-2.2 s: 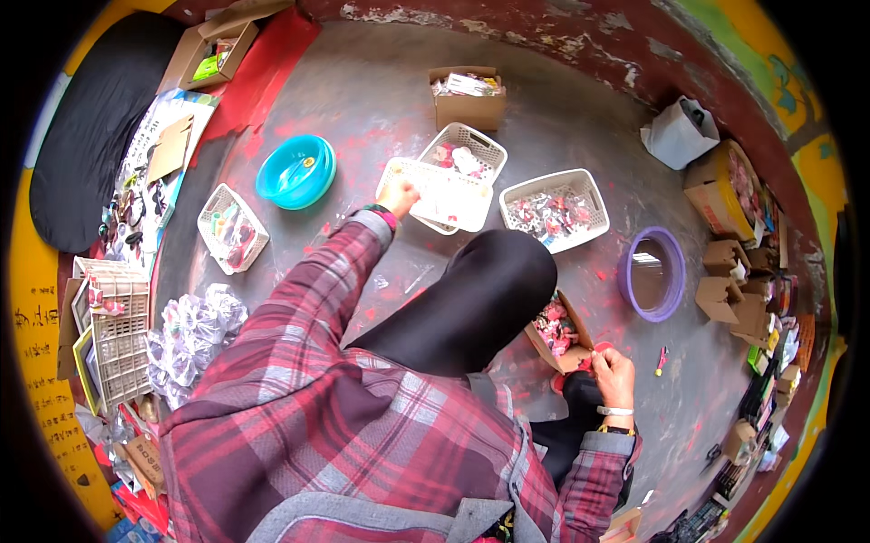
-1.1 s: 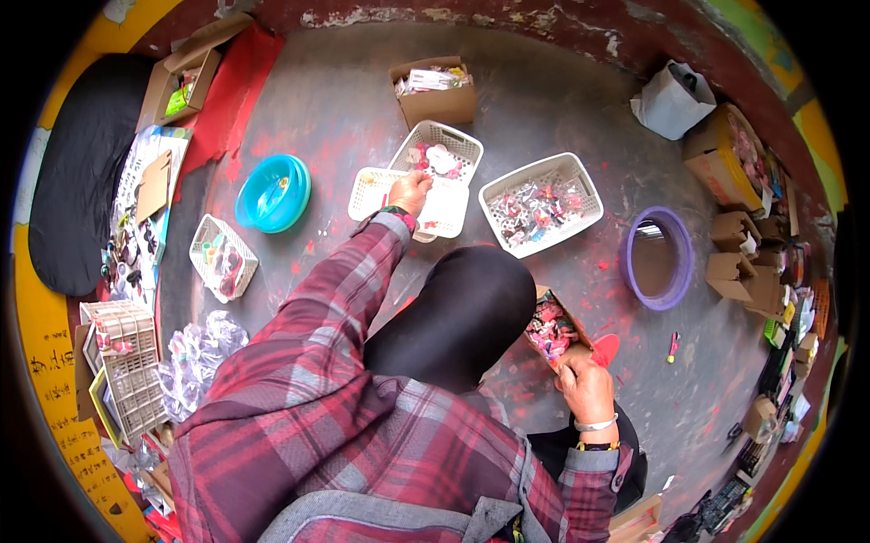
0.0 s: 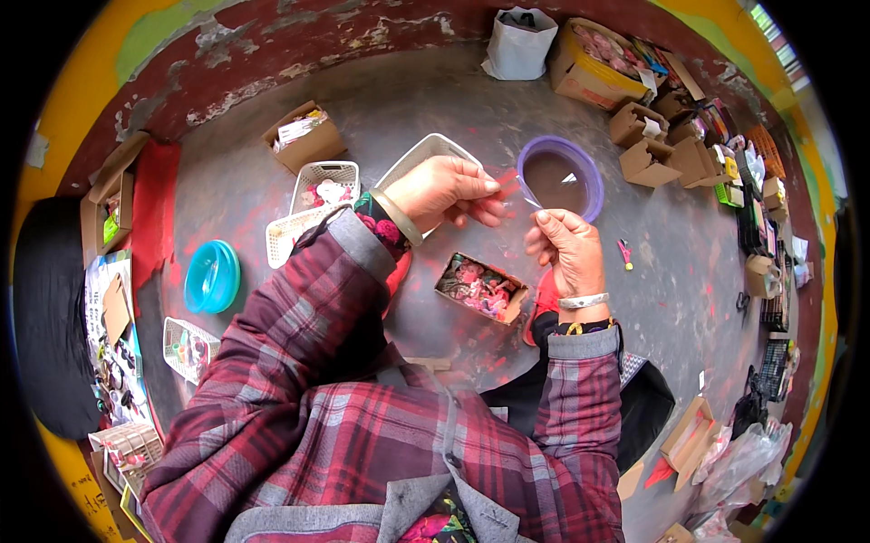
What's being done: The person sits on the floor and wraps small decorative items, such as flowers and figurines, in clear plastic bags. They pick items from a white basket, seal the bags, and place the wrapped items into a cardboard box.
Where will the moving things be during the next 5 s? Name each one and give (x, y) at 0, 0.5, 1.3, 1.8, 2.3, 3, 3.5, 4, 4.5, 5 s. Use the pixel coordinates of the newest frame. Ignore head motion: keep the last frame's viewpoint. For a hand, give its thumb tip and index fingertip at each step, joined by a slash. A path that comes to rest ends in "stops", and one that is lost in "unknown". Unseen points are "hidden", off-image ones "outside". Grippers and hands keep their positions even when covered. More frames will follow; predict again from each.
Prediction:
clear plastic bag with red strip: (523, 194) (479, 208) (483, 197) (477, 196) (545, 191) (555, 195) (550, 215) (537, 240) (531, 242) (525, 243)
left hand: (493, 185)/(499, 188) (325, 166)/(337, 163) (303, 230)/(303, 226) (317, 168)/(323, 167) (523, 184)/(532, 186) (521, 219)/(547, 197) (529, 207)/(537, 194) (527, 235)/(528, 237) (519, 232)/(525, 231) (517, 236)/(526, 236)
right hand: (543, 215)/(536, 218) (518, 200)/(510, 201) (506, 208)/(501, 208) (505, 211)/(499, 209) (568, 216)/(558, 211) (567, 209)/(548, 204) (571, 214)/(561, 208) (550, 247)/(546, 237) (542, 248)/(535, 244) (532, 245)/(533, 246)

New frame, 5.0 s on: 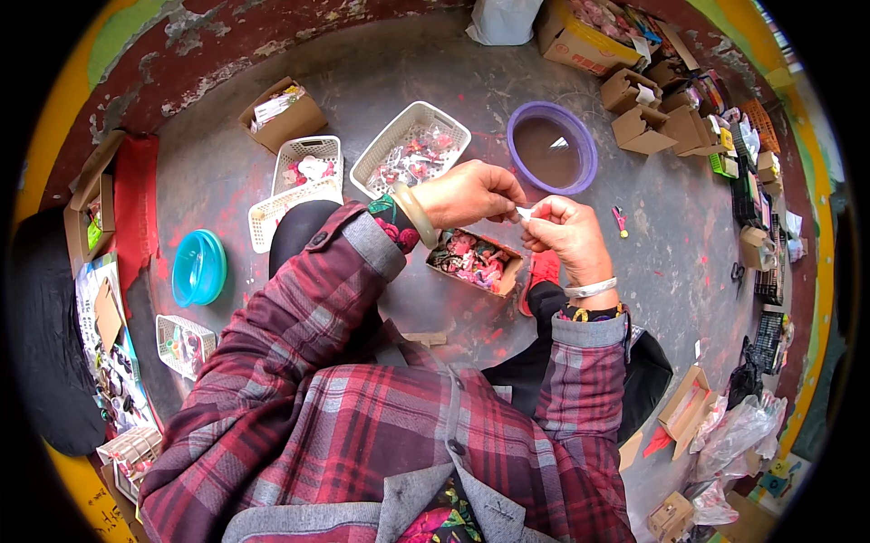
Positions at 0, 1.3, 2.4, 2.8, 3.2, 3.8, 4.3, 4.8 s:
clear plastic bag with red strip: (521, 216) (505, 203) (492, 180) (494, 182) (497, 181) (499, 183) (493, 183) (490, 182)
left hand: (512, 208)/(520, 208) (503, 221)/(501, 212) (472, 179)/(470, 178) (477, 183)/(473, 181) (479, 180)/(475, 181) (480, 183)/(476, 183) (476, 189)/(472, 189) (475, 193)/(472, 191)
right hand: (528, 218)/(529, 219) (509, 216)/(513, 202) (470, 258)/(464, 244) (471, 260)/(469, 259) (486, 251)/(485, 247) (549, 247)/(544, 251) (477, 259)/(476, 252) (476, 264)/(473, 256)

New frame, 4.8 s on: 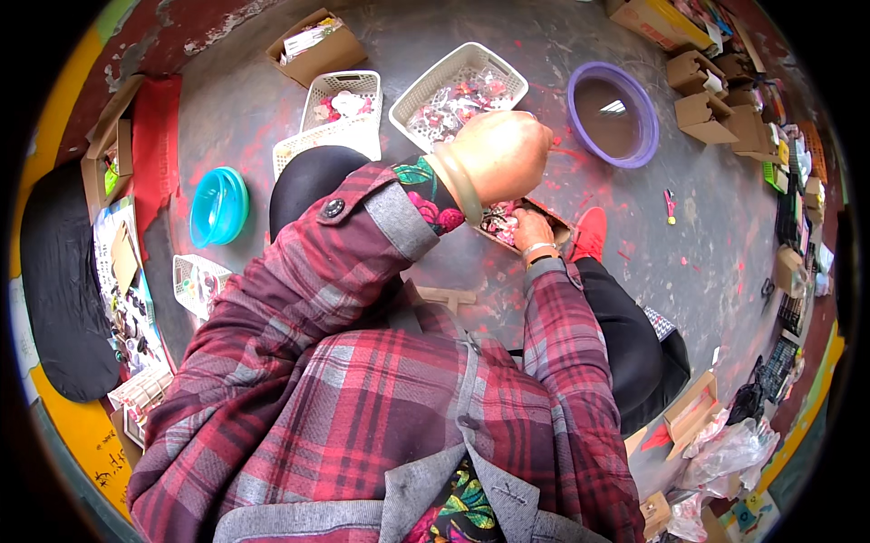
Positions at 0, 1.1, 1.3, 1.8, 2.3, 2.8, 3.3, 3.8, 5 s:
clear plastic bag with red strip: (557, 145) (564, 153) (574, 153) (582, 174) (579, 194) (573, 206) (567, 218) (578, 217) (576, 209)
pink flower hair tie: hidden (685, 263) (684, 222) (638, 180) (590, 191) (578, 204) (567, 218) hidden (566, 209)
left hand: (538, 155)/(534, 152) (547, 152)/(540, 148) (558, 159)/(551, 151) (561, 178)/(559, 167) (566, 189)/(560, 178) (560, 191)/(564, 188) (567, 199)/(559, 195) (576, 205)/(569, 200) (585, 179)/(577, 174)
right hand: (519, 225)/(516, 215) (716, 260)/(692, 238) (702, 225)/(693, 219) (656, 206)/(660, 195) (618, 206)/(614, 191) (597, 212)/(596, 208) (584, 216)/(588, 217) (588, 210)/(591, 200) (636, 221)/(635, 210)

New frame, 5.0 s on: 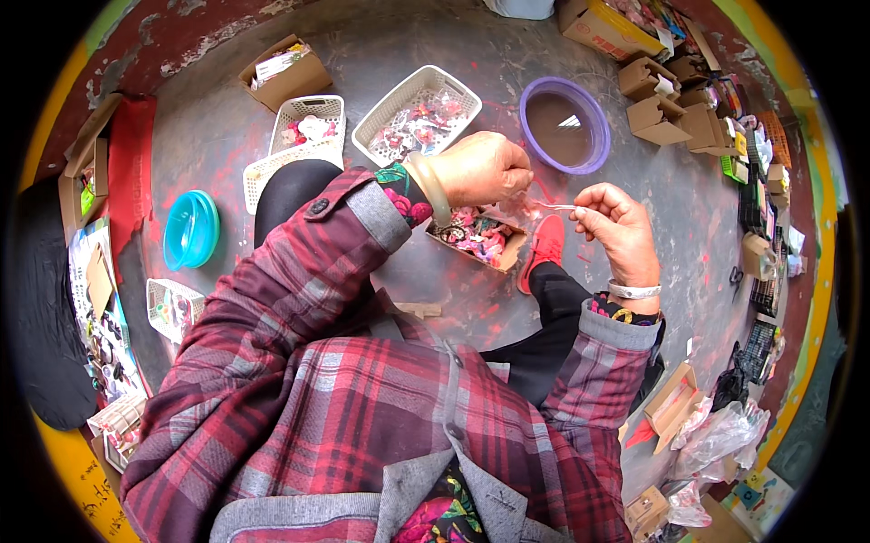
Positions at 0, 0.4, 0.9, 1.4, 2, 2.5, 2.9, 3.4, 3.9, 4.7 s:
clear plastic bag with red strip: (523, 208) (519, 216) (523, 214) (523, 198) (522, 204) (522, 195) (527, 187) (541, 192) (547, 199) (537, 200)
pink flower hair tie: (514, 209) (515, 219) (519, 218) (520, 204) (519, 209) (514, 206) (520, 196) (542, 198) (546, 204) hidden
left hand: (528, 179)/(523, 177) (530, 189)/(522, 189) (529, 187)/(521, 191) (540, 168)/(538, 182) (540, 175)/(537, 184) (540, 160)/(535, 176) (536, 147)/(536, 167) (545, 169)/(545, 170) (544, 159)/(551, 170) (536, 195)/(543, 187)
right hand: (580, 212)/(579, 203) (550, 208)/(546, 194) (557, 203)/(552, 186) (555, 202)/(553, 189) (550, 206)/(544, 190) (533, 213)/(533, 193) (545, 196)/(562, 165) (561, 179)/(558, 179) (578, 175)/(574, 174) (548, 185)/(552, 181)

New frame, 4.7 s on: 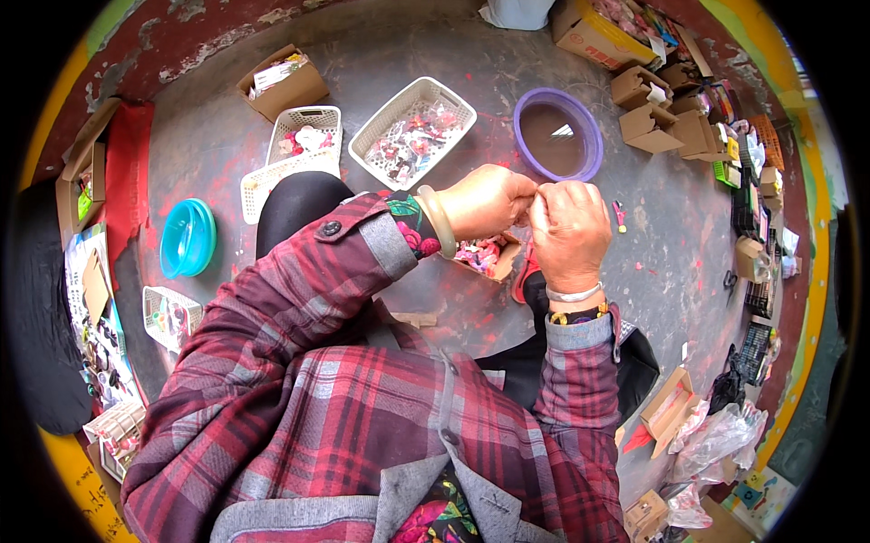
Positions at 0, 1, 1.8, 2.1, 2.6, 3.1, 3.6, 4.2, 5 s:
clear plastic bag with red strip: (531, 210) (522, 172) (517, 169) (515, 178) (526, 189) (530, 199) (525, 193) (524, 198) (506, 178)
pink flower hair tie: hidden (511, 183) (506, 180) (510, 188) (522, 201) (529, 211) (522, 200) (521, 204) (506, 183)
left hand: (530, 206)/(536, 198) (518, 151)/(524, 158) (515, 144)/(521, 152) (513, 152)/(524, 159) (525, 160)/(534, 169) (522, 160)/(539, 162) (527, 161)/(535, 155) (536, 189)/(538, 185) (513, 154)/(515, 159)
right hand: (542, 196)/(546, 192) (575, 192)/(576, 191) (517, 233)/(510, 230) (550, 185)/(547, 183) (554, 181)/(552, 175) (565, 185)/(557, 173) (571, 192)/(558, 176) (546, 186)/(546, 186) (573, 180)/(579, 192)

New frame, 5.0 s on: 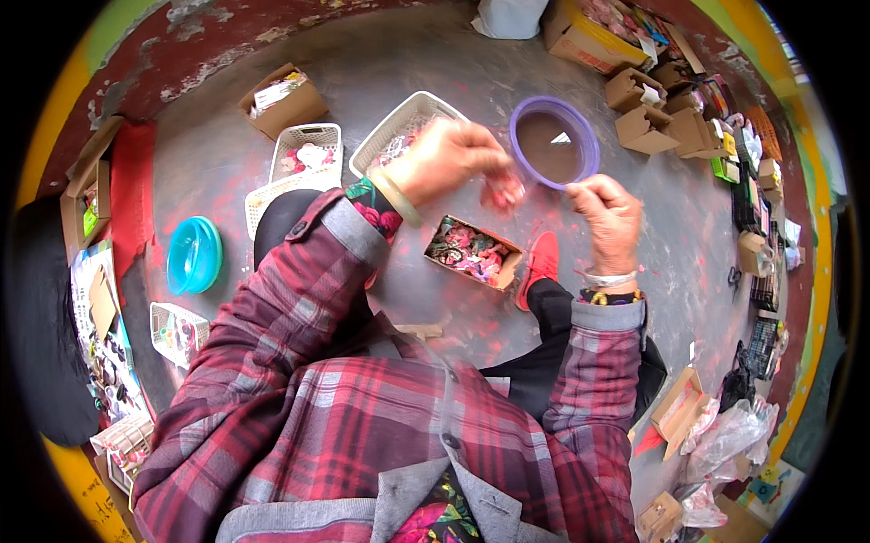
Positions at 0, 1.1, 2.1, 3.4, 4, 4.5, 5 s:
clear plastic bag with red strip: (503, 187) (392, 172) hidden hidden hidden hidden hidden
clear plastic bag with red strip: hidden hidden hidden (296, 206) (382, 135) (539, 192) (539, 201)
left hand: (509, 164)/(511, 169) (398, 192)/(393, 190) (254, 231)/(254, 234) (307, 204)/(307, 195) (391, 136)/(392, 134) (516, 146)/(519, 167) (523, 174)/(531, 181)
right hand: (569, 187)/(575, 198) (555, 209)/(564, 224) (536, 236)/(543, 251) (505, 231)/(512, 240) (484, 217)/(494, 171) (567, 211)/(566, 202) (564, 204)/(554, 210)

